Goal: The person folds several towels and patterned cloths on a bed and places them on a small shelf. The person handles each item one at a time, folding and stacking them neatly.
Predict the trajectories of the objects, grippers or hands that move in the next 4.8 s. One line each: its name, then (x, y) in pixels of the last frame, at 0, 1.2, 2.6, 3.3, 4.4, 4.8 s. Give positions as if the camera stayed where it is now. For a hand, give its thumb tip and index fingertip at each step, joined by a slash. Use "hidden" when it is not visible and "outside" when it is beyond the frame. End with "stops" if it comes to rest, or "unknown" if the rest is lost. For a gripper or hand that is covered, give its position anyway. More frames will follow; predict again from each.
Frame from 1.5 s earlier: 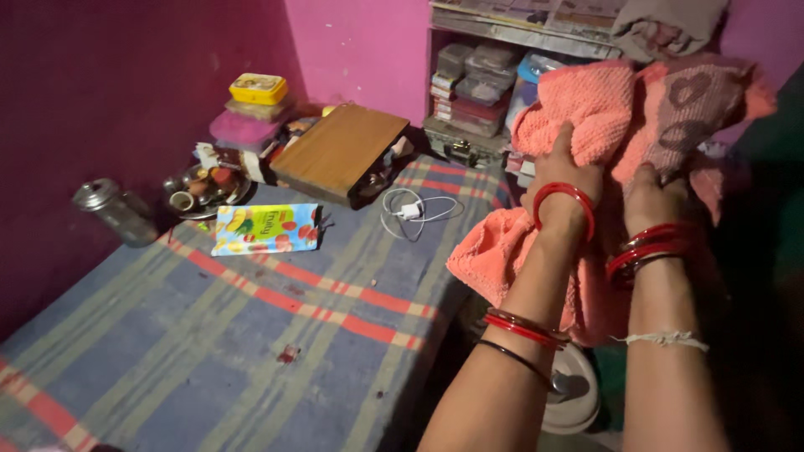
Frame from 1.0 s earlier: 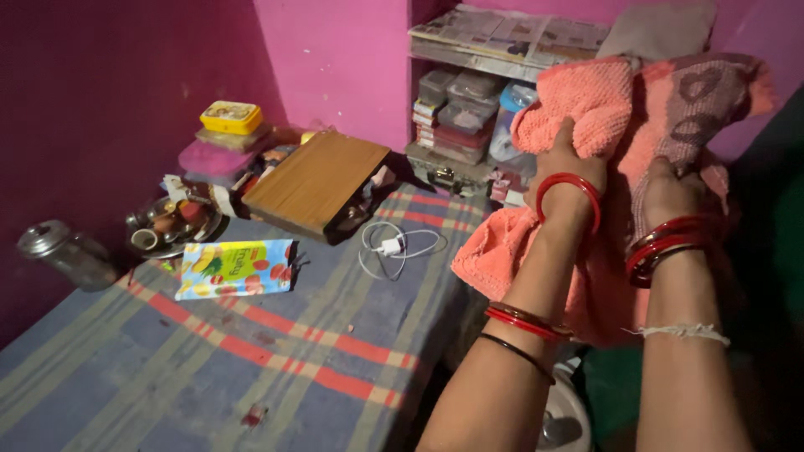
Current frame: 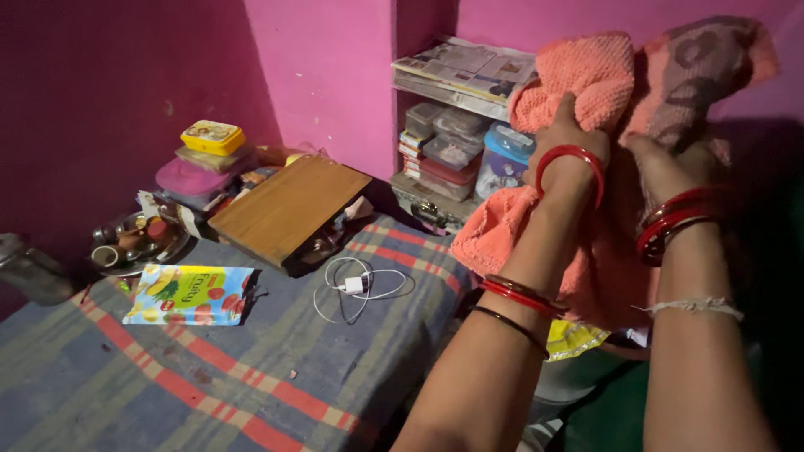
coral orange towel with grey border: (618, 173) (629, 73) (635, 67) (618, 73) (630, 100) (632, 108)
left hand: (594, 134)/(566, 92) (627, 37)/(604, 10) (628, 40)/(614, 30) (613, 70)/(606, 37) (646, 64)/(639, 51) (650, 73)/(643, 65)
right hand: (634, 135)/(672, 135) (658, 56)/(691, 66) (682, 63)/(704, 65) (642, 66)/(648, 52) (661, 83)/(676, 78) (662, 84)/(679, 81)

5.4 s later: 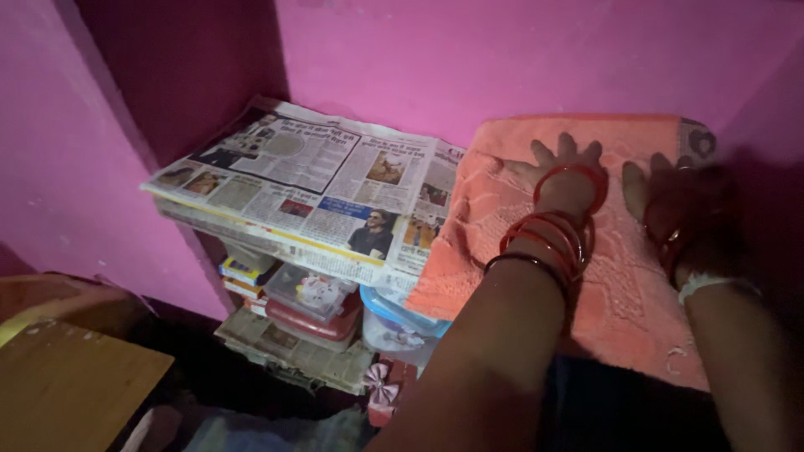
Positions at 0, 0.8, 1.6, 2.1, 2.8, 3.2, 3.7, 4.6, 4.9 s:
coral orange towel with grey border: (590, 232) (600, 231) (606, 226) stops
left hand: (602, 167)/(593, 145) (608, 169)/(596, 145) (615, 192)/(597, 164) (614, 191)/(598, 162) (600, 155)/(595, 147) (589, 179)/(604, 166) (557, 277)/(581, 246) outside/(545, 383) outside/(518, 447)
right hand: (631, 172)/(663, 157) (625, 186)/(644, 167) (623, 187)/(639, 159) (624, 187)/(643, 161) (673, 166)/(681, 150) (685, 200)/(679, 184) (683, 325)/(665, 288) outside outside

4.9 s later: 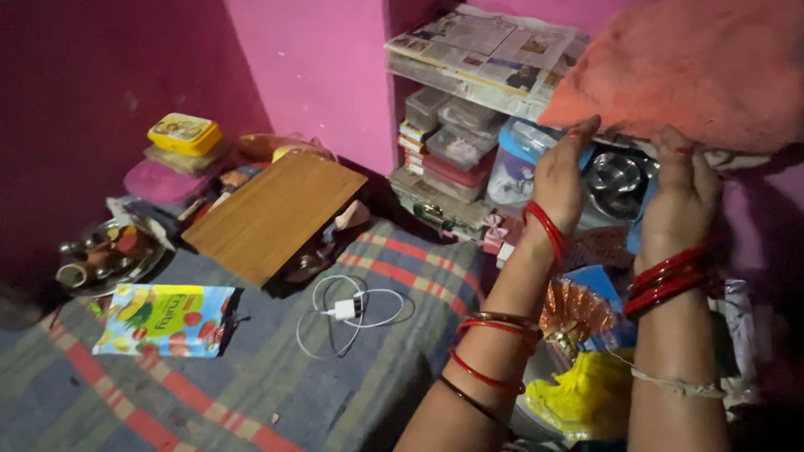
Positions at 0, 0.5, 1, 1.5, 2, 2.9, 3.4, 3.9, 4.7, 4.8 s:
left hand: (570, 137)/(593, 121) (540, 165)/(570, 143) (485, 247)/(522, 219) (457, 310)/(502, 274) outside/(473, 412) outside outside unknown
right hand: (674, 142)/(660, 130) (652, 176)/(636, 154) (611, 287)/(592, 246) (594, 371)/(581, 317) outside outside unknown

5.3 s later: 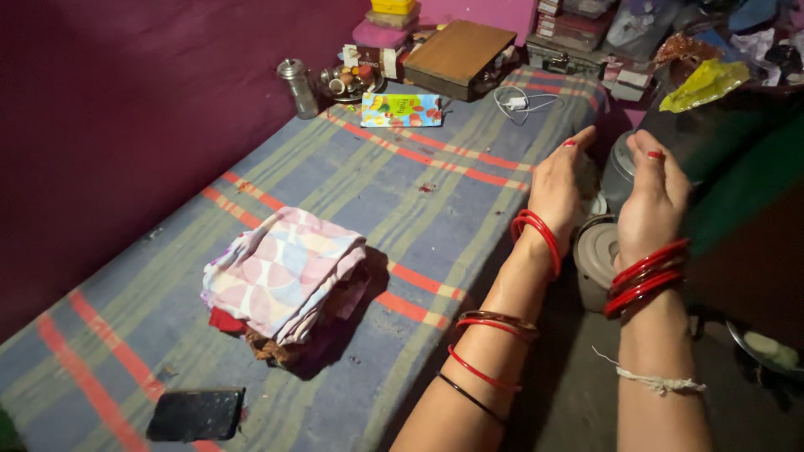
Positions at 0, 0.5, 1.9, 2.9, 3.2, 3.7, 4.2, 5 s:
left hand: (569, 142)/(592, 126) (539, 164)/(565, 148) (388, 169)/(410, 158) (292, 199)/(317, 192) (288, 214)/(310, 211) (296, 226)/(312, 223) (290, 251)/(294, 235) (285, 260)/(245, 221)
right hand: (653, 153)/(638, 134) (616, 175)/(602, 154) (416, 180)/(414, 166) (318, 213)/(331, 205) (305, 234)/(323, 228) (304, 257)/(325, 239) (304, 270)/(335, 245) (301, 271)/(345, 258)

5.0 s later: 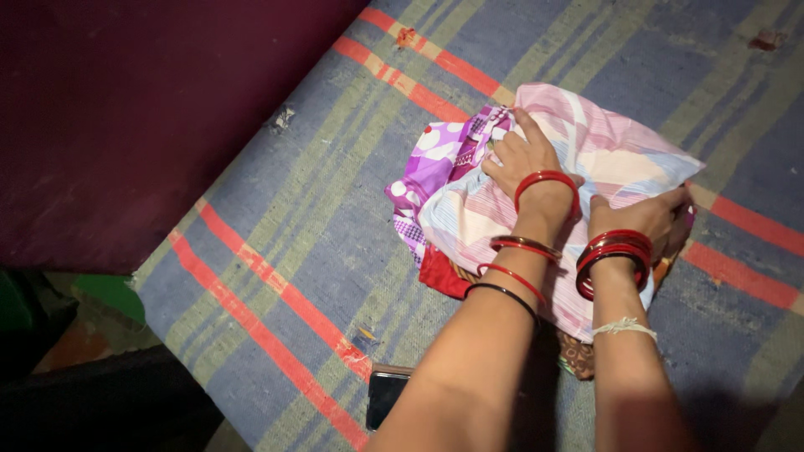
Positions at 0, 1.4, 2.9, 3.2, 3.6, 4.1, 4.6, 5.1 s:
pastel pink and blue patterned cloth: (572, 201) (640, 196) outside outside outside outside outside outside
left hand: (579, 182)/(512, 108) (628, 168)/(567, 138) outside outside outside outside outside outside
right hand: (593, 198)/(691, 190) (631, 194)/(765, 148) outside outside outside outside outside outside

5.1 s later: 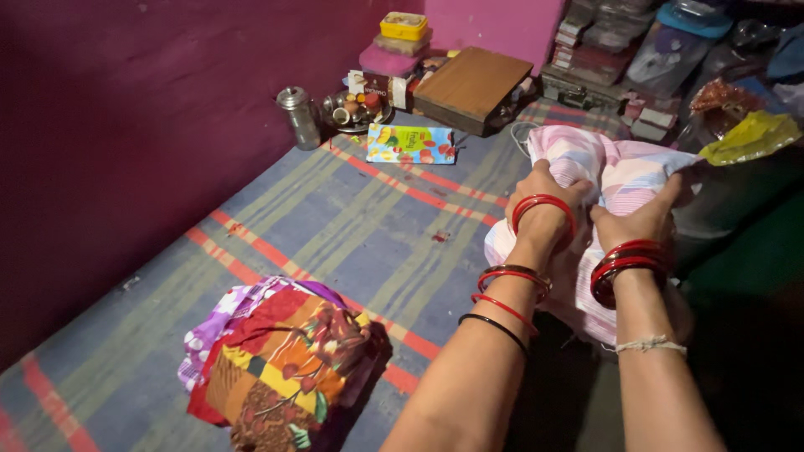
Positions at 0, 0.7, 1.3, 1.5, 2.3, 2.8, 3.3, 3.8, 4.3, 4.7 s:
pastel pink and blue patterned cloth: (590, 223) (646, 154) (651, 110) (650, 83) (646, 12) outside outside outside stops
left hand: (589, 187)/(548, 173) (651, 113)/(608, 109) (656, 70)/(618, 68) (658, 44)/(621, 46) outside outside outside outside outside outside
right hand: (593, 212)/(684, 172) (648, 145)/(733, 103) (655, 98)/(731, 59) (655, 78)/(725, 40) (648, 8)/outside outside outside outside outside outside

